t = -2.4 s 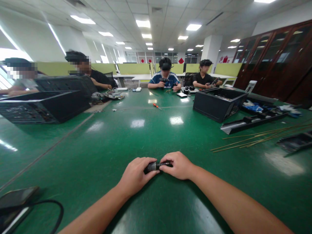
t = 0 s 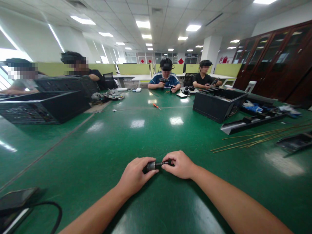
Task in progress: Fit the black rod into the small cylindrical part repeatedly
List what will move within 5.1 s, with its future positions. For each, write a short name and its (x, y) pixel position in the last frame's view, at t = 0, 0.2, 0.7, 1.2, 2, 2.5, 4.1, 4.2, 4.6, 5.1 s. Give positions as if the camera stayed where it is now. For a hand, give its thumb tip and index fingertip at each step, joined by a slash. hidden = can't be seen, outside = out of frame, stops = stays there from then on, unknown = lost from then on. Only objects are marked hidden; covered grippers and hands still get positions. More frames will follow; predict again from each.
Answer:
black rod with round metal base: (153, 166) (153, 166) (152, 165) (152, 164) (108, 143) (84, 148) (89, 151) (89, 151) (89, 151) (91, 150)
small black cylindrical spring: (168, 162) (168, 162) (169, 161) (171, 160) hidden hidden hidden (79, 142) (79, 143) (88, 146)
left hand: (156, 171)/(155, 162) (156, 171)/(155, 162) (156, 171)/(155, 160) (155, 170)/(154, 160) (116, 143)/(109, 143) (95, 148)/(84, 149) unknown
right hand: (163, 167)/(163, 165) (164, 167)/(163, 165) (164, 166)/(164, 164) (166, 165)/(165, 162) (177, 140)/(177, 148) (183, 135)/(180, 142) (163, 161)/(159, 163) stops

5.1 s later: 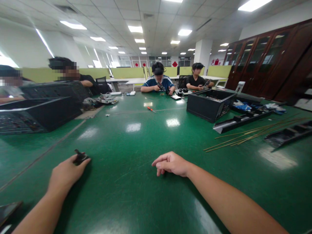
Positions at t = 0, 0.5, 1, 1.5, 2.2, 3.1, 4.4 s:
black rod with round metal base: (82, 158) (141, 168) (143, 173) (145, 174) (144, 174) stops
small black cylindrical spring: (79, 155) (146, 167) (156, 170) (158, 171) (158, 170) (159, 170) (161, 168)
left hand: (93, 157)/(83, 157) (144, 172)/(148, 161) (146, 177)/(150, 168) (148, 177)/(152, 169) (146, 177)/(151, 168) (145, 177)/(149, 170) (144, 177)/(148, 169)
right hand: (155, 167)/(151, 167) (159, 173)/(153, 154) (153, 179)/(150, 170) (152, 176)/(151, 174) (153, 175)/(151, 174) (154, 175)/(151, 174) (155, 173)/(153, 172)

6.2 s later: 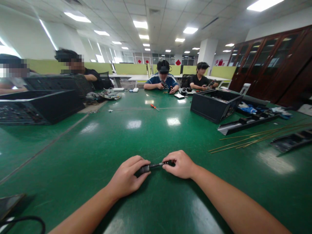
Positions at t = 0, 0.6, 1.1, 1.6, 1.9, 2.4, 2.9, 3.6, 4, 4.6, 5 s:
black rod with round metal base: (147, 168) (121, 147) (91, 147) (86, 152) (86, 152) (86, 152) (86, 152) (86, 152) (86, 153) (139, 156) (150, 172)
small black cylindrical spring: (170, 162) (171, 156) (171, 156) (169, 154) (157, 163) (146, 158) (67, 146) (80, 142) (81, 149) (138, 153) (161, 170)
left hand: (147, 172)/(151, 165) (130, 150)/(127, 143) (96, 146)/(90, 146) (91, 144)/(66, 136) (146, 164)/(147, 152) (143, 158)/(144, 155) (75, 145)/(67, 142) (86, 142)/(79, 139) (89, 147)/(81, 149) (139, 161)/(140, 152) (152, 176)/(155, 168)
right hand: (164, 167)/(162, 165) (166, 160)/(165, 159) (166, 159)/(165, 157) (165, 156)/(163, 157) (157, 161)/(154, 168) (154, 168)/(150, 177) (155, 177)/(152, 175) (155, 179)/(153, 175) (156, 180)/(153, 175) (160, 169)/(159, 148) (158, 180)/(156, 165)

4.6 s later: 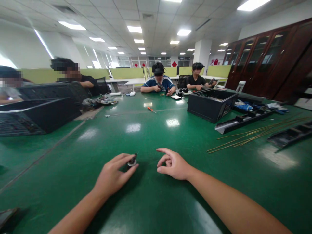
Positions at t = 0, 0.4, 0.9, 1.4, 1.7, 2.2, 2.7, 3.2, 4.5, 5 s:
black rod with round metal base: (132, 162) (145, 178) (146, 180) (146, 179) (146, 179) (146, 179) (145, 178) (145, 177) (145, 176) (144, 175)
small black cylindrical spring: (134, 159) (158, 174) (161, 173) (161, 174) (161, 173) (161, 173) (162, 172) (162, 171) (164, 169) (166, 168)
left hand: (135, 167)/(136, 157) (149, 181)/(151, 173) (150, 182)/(153, 174) (150, 182)/(153, 173) (150, 181)/(153, 173) (149, 181)/(152, 172) (149, 181)/(152, 172) (148, 181)/(151, 172) (147, 179)/(150, 170) (146, 178)/(149, 170)
right hand: (156, 173)/(155, 152) (155, 185)/(153, 169) (155, 182)/(153, 177) (155, 181)/(154, 177) (155, 180)/(154, 177) (156, 179)/(155, 176) (157, 178)/(156, 176) (157, 178)/(156, 175) (159, 175)/(159, 173) (160, 174)/(159, 172)

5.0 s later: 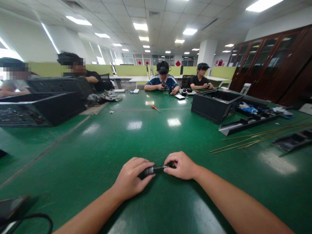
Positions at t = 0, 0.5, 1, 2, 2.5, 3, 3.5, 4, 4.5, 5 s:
black rod with round metal base: (151, 170) (150, 170) (148, 167) (114, 155) (96, 149) (96, 149) (96, 149) (95, 149) (137, 155) (154, 172)
small black cylindrical spring: (171, 165) (171, 164) (172, 163) (174, 153) (161, 163) (89, 135) (87, 139) (90, 145) (139, 151) (164, 168)
right hand: (165, 171)/(164, 168) (166, 170)/(165, 167) (167, 168)/(166, 165) (170, 156)/(170, 156) (160, 161)/(157, 171) (169, 146)/(162, 158) (167, 148)/(161, 158) (166, 150)/(161, 158) (165, 165)/(162, 151) (162, 177)/(159, 168)

